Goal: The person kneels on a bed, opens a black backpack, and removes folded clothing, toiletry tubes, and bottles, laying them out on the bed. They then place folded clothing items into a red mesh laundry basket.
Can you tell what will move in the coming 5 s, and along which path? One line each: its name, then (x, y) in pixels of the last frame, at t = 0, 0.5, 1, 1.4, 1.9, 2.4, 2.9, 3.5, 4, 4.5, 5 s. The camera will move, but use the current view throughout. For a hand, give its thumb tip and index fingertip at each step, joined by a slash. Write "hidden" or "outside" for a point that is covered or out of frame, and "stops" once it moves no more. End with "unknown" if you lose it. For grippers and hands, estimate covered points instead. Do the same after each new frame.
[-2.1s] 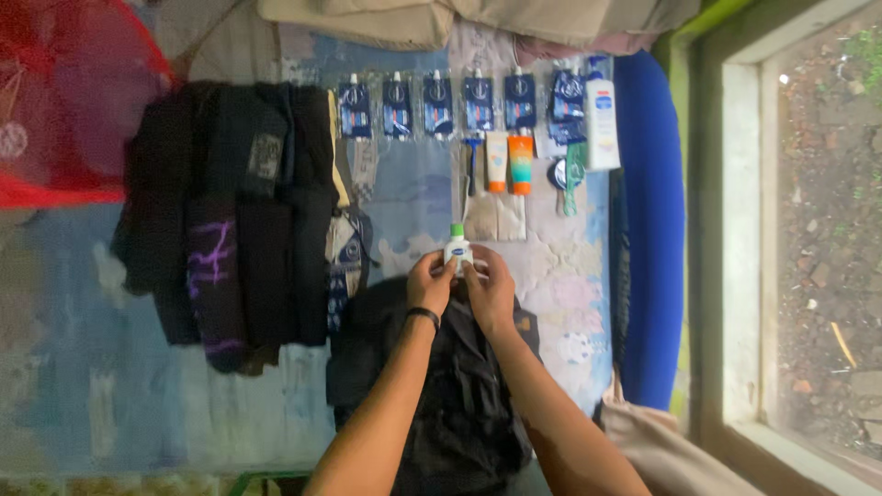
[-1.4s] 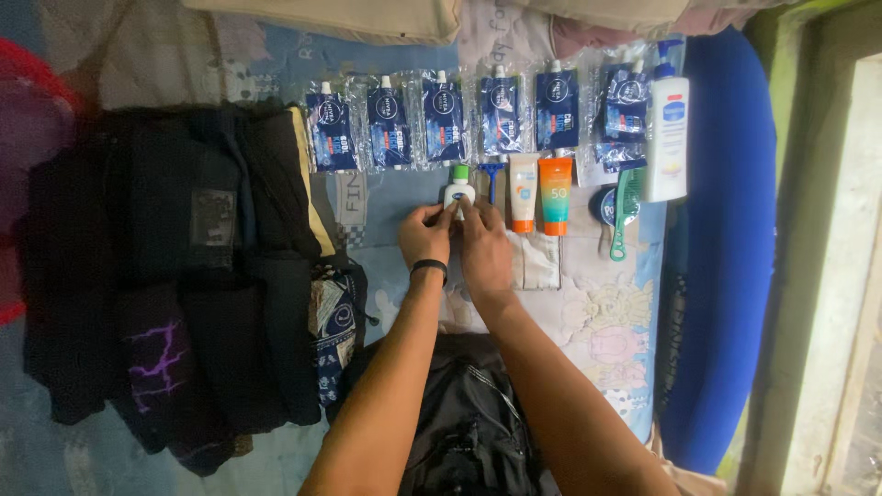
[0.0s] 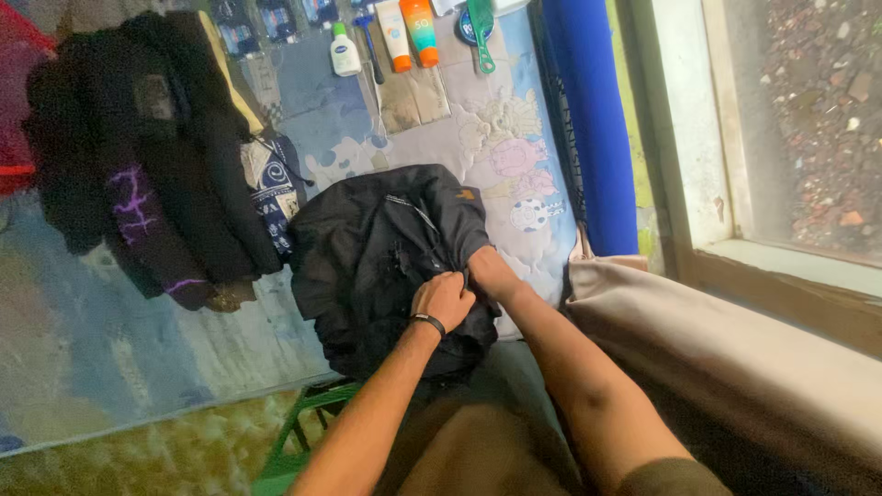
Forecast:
small white bottle with green cap: (345, 52) (345, 52) (345, 52) (345, 52) (345, 52) (345, 52) (345, 52) (330, 77) (348, 40) stops
small blue dropper bottle: hidden hidden hidden hidden (477, 308) (376, 222) (311, 94) (308, 78) (326, 49) stops
black backpack: (390, 269) (392, 265) (396, 276) (414, 288) (411, 285) (411, 285) (411, 285) (411, 285) (405, 255) (423, 276) (443, 298)
left hand: (465, 291)/(455, 293) (456, 269)/(447, 269) (453, 278)/(444, 278) (470, 321)/(463, 320) (466, 288)/(470, 287) (386, 239)/(383, 227) (322, 105)/(317, 109) (319, 90)/(310, 93) (309, 177)/(307, 175) (345, 334)/(334, 329) (356, 347)/(342, 338)
right hand: (468, 268)/(467, 264) (454, 249)/(458, 252) (467, 255)/(468, 257) (479, 323)/(491, 316) (491, 292)/(486, 274) (386, 222)/(382, 207) (334, 108)/(335, 86) (341, 93)/(316, 71) (422, 156)/(423, 149) (493, 314)/(495, 300) (521, 331)/(542, 319)

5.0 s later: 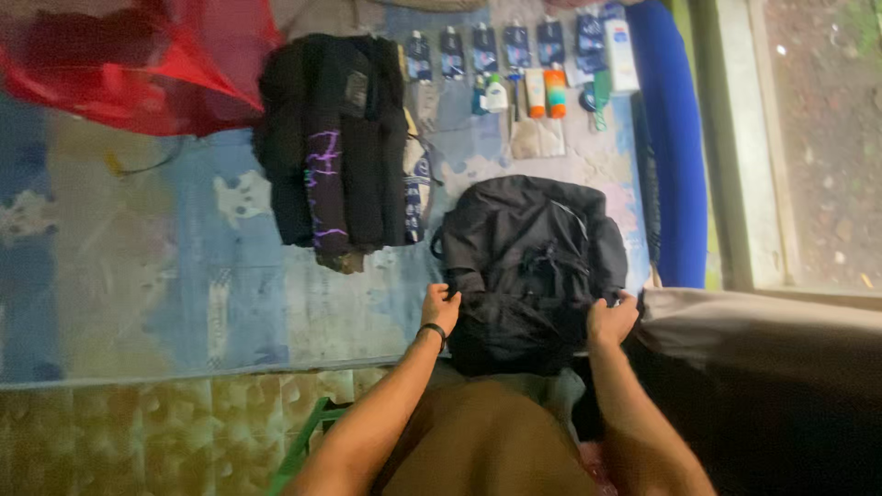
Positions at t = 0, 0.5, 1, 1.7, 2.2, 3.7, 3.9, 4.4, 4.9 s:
rolled black shirt with purple and green print: (325, 182) (325, 182) (325, 182) (342, 203) (269, 209) (152, 269) (146, 278) (180, 270) (141, 226)
red mesh laundry basket: (152, 62) (152, 62) (152, 62) (152, 62) (152, 62) (109, 190) (89, 184) (156, 196) (77, 197)
left hand: (458, 292)/(445, 287) (392, 250)/(396, 247) (290, 209)/(293, 202) (293, 207)/(303, 201) (233, 192)/(238, 174) outside outside outside outside
right hand: (600, 295)/(618, 288) (429, 240)/(423, 228) (311, 204)/(310, 193) (326, 204)/(352, 195) (251, 199)/(252, 190) (98, 284)/(119, 233) (89, 290)/(107, 242) (122, 282)/(147, 245) (69, 231)/(121, 215)

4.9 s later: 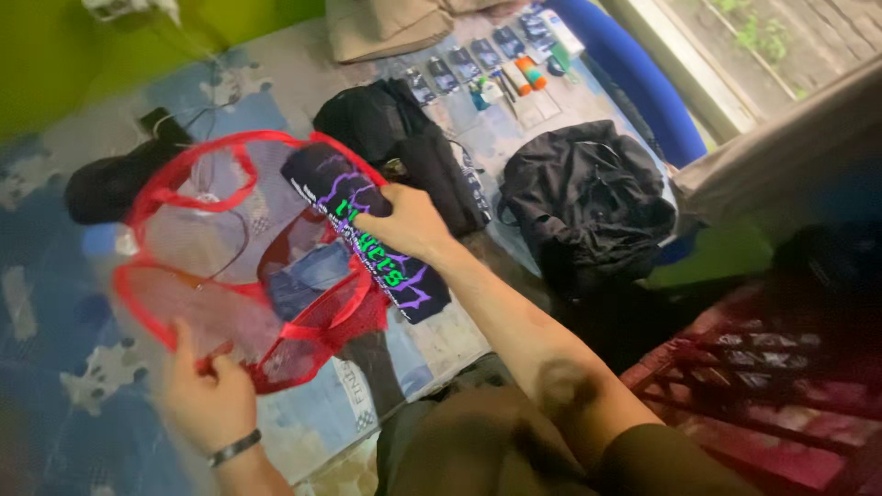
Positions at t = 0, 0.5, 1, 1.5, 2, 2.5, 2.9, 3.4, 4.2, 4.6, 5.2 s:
rolled black shirt with purple and green print: (367, 231) (701, 81) (838, 47) (817, 45) (820, 58) outside (627, 46) (582, 126) (579, 126) (579, 116) (579, 116)
red mesh laundry basket: (255, 259) (491, 120) (631, 71) (639, 75) (648, 94) (654, 75) stops
rolled plain black garment: (434, 179) (434, 179) (434, 179) (434, 179) (434, 179) (434, 179) (434, 179) (434, 179) (434, 179) (434, 179) (437, 154)
left hand: (218, 356)/(177, 316) (483, 166)/(471, 79) (671, 97)/(647, 19) (679, 104)/(651, 17) (702, 116)/(663, 44) outside (610, 28)/(602, 54) (545, 133)/(534, 155) (598, 51)/(578, 79) outside (447, 173)/(425, 177)
right hand: (359, 220)/(377, 206) (719, 67)/(707, 65) (849, 41)/(844, 25) (828, 39)/(826, 24) (836, 40)/(829, 15) outside (694, 18)/(667, 10) (620, 97)/(603, 80) (618, 87)/(611, 87) outside (445, 164)/(448, 159)

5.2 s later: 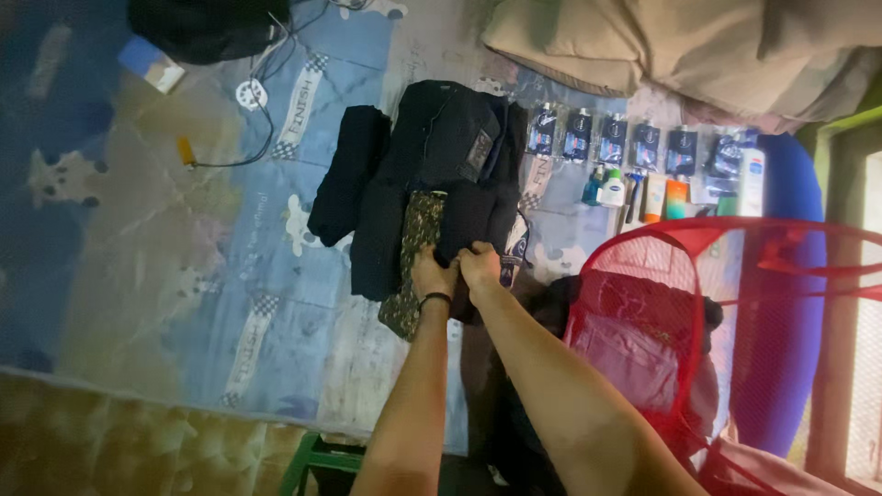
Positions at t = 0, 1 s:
rolled plain black garment: (466, 231) (544, 425)
left hand: (457, 261)/(434, 247) (463, 471)/(506, 360)
right hand: (463, 249)/(474, 243) outside/(719, 405)

